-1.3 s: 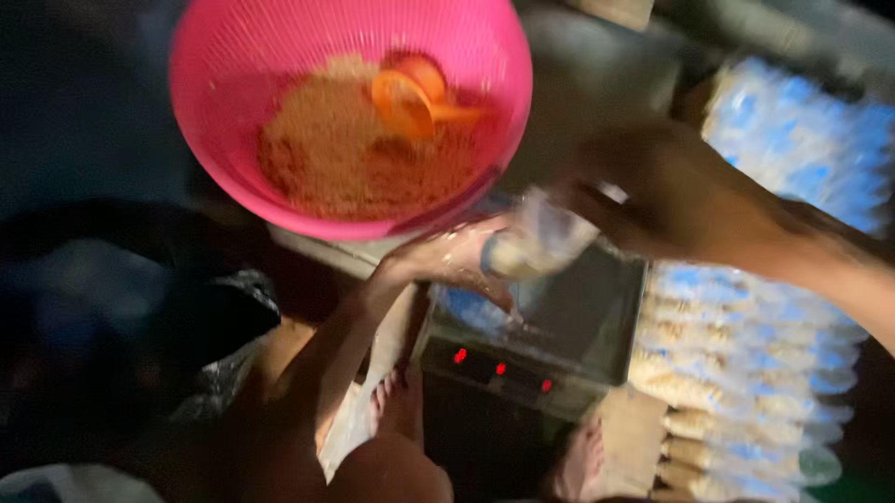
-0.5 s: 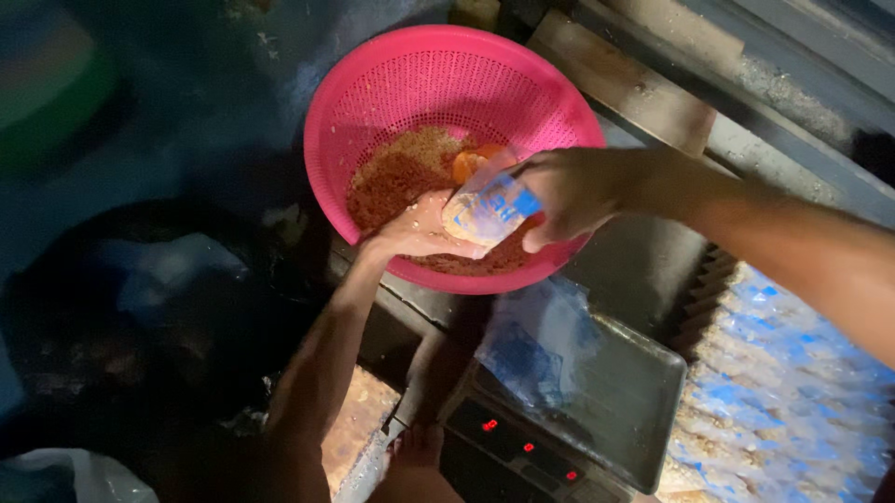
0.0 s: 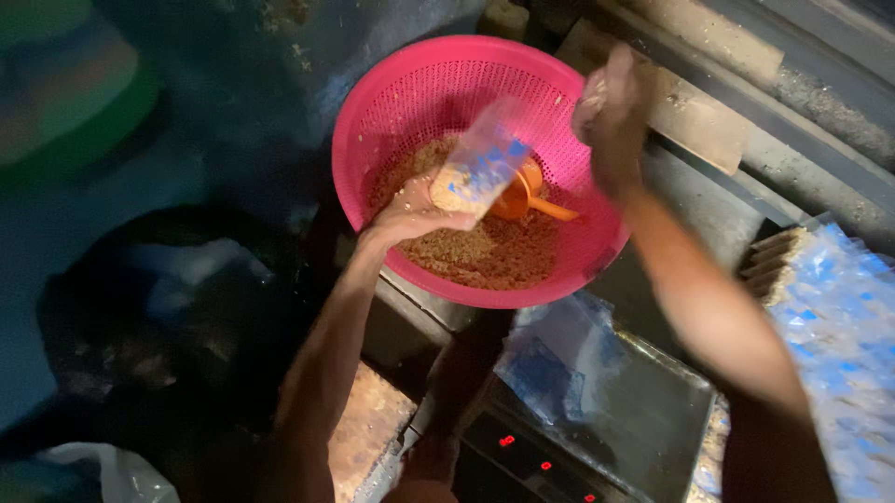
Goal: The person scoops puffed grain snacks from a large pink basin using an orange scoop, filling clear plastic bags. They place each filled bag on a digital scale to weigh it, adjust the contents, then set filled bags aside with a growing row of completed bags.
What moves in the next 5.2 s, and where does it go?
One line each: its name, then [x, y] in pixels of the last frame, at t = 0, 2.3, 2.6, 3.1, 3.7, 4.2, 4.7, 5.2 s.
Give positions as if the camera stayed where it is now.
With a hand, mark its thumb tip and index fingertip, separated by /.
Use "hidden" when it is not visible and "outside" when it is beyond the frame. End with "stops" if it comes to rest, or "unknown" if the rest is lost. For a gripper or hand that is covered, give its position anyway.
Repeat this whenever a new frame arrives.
orange plastic scoop: [517, 193] [517, 193] [517, 193] [517, 193] [517, 193] [517, 193] [503, 181] [488, 169]
clear plastic bag with blue print: [478, 168] outside outside outside outside outside hidden hidden
clear plastic bag with blue print: hidden hidden hidden hidden [578, 286] [526, 232] [477, 192] [448, 169]
right hand: [582, 85]/[568, 94] outside outside [603, 437]/[586, 386] [608, 303]/[598, 307] [537, 190]/[542, 206] [504, 182]/[504, 184] [465, 189]/[484, 192]

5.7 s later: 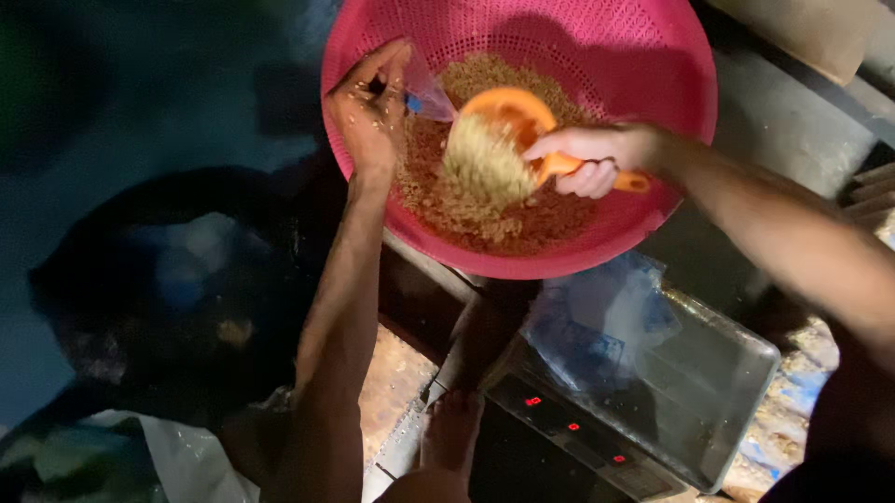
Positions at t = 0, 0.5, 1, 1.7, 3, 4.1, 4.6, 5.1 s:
orange plastic scoop: [506, 133] [556, 40] [558, 32] [584, 27] [526, 111] stops
clear plastic bag with blue print: [424, 92] [484, 131] [496, 131] [496, 107] [522, 112] [732, 339] [634, 448] [643, 433]
left hand: [411, 62]/[411, 40] [473, 74]/[471, 71] [492, 72]/[477, 70] [487, 88]/[474, 85] [493, 142]/[497, 96] [474, 169]/[464, 111] unknown
right hand: [518, 161]/[550, 185] [546, 72]/[518, 78] [541, 94]/[534, 78] [578, 106]/[572, 75] [566, 98]/[537, 89] [849, 386]/[837, 363] outside [635, 479]/[639, 469]

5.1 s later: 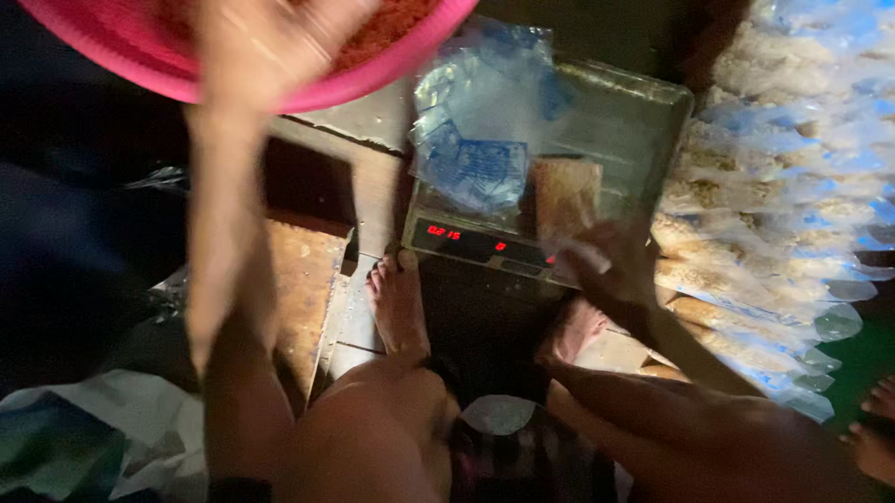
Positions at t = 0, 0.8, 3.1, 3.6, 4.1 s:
clear plastic bag with blue print: [568, 207] [412, 49] [678, 343] [706, 320] [706, 320]
left hand: [386, 91]/outside [409, 113]/outside unknown
right hand: [567, 252]/[567, 241] [495, 92]/[424, 41] [681, 354]/[674, 337] [603, 342]/[643, 343] [634, 341]/[658, 328]

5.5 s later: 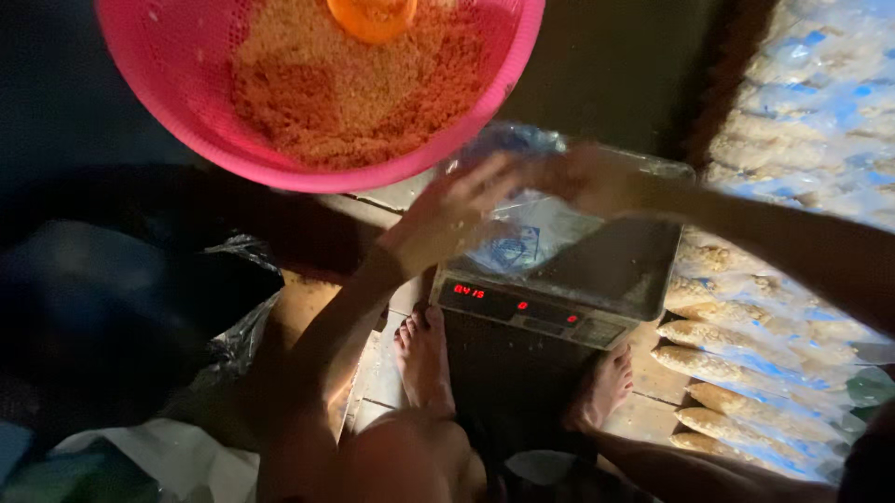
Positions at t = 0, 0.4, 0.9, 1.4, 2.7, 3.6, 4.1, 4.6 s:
orange plastic scoop: [372, 14] [372, 14] [372, 14] outside outside outside outside outside
clear plastic bag with blue print: [520, 161] [423, 57] [317, 23] [232, 7] [301, 14] outside outside outside
left hand: [518, 197]/[535, 149] [355, 1]/[362, 4] [265, 5]/[265, 13] outside outside outside outside outside
right hand: [536, 191]/[526, 192] outside/[426, 18] [294, 15]/outside [414, 21]/[431, 9] outside outside outside outside

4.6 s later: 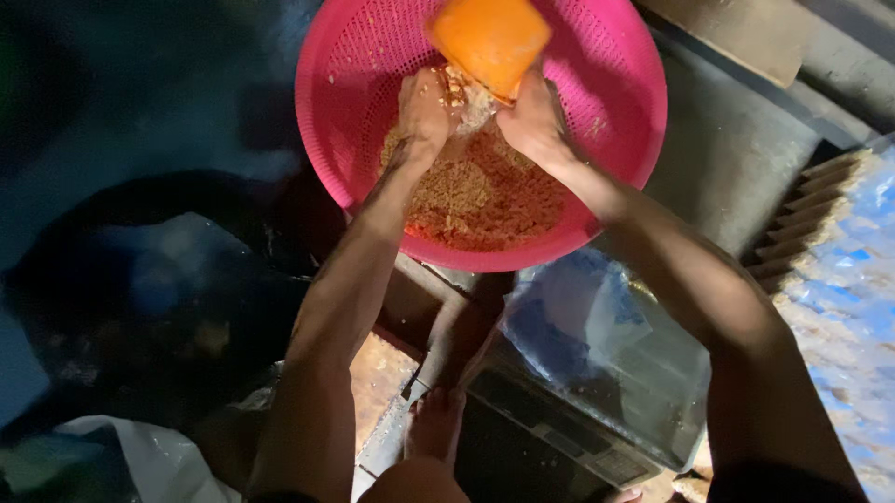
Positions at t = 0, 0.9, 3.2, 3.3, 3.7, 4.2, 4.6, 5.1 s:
orange plastic scoop: [489, 42] [482, 73] stops
clear plastic bag with blue print: [471, 109] [477, 126] [632, 422] [614, 375] [471, 136] [432, 86] [500, 170] [490, 108]
right hand: [508, 99]/[525, 50] [543, 135]/[537, 88] [646, 458]/[648, 445] [685, 417]/[682, 405] [542, 108]/[533, 108] [491, 198]/[474, 193] [611, 52]/[586, 71] outside

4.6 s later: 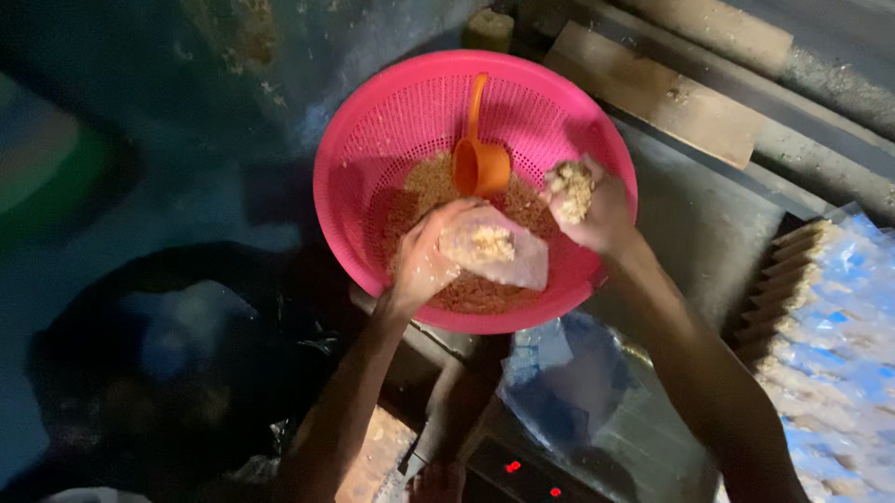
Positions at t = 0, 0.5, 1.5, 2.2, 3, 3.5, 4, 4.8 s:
clear plastic bag with blue print: [494, 247] [485, 191] [464, 179] [503, 219] outside outside stops
left hand: [457, 240]/[464, 198] [488, 247]/[474, 197] [481, 229]/[469, 189] [456, 243]/[436, 181] unknown
right hand: [586, 149]/[566, 163] [567, 49]/[532, 62] [534, 225]/[492, 195] [512, 215]/[500, 207] outside outside outside [581, 379]/[571, 380]

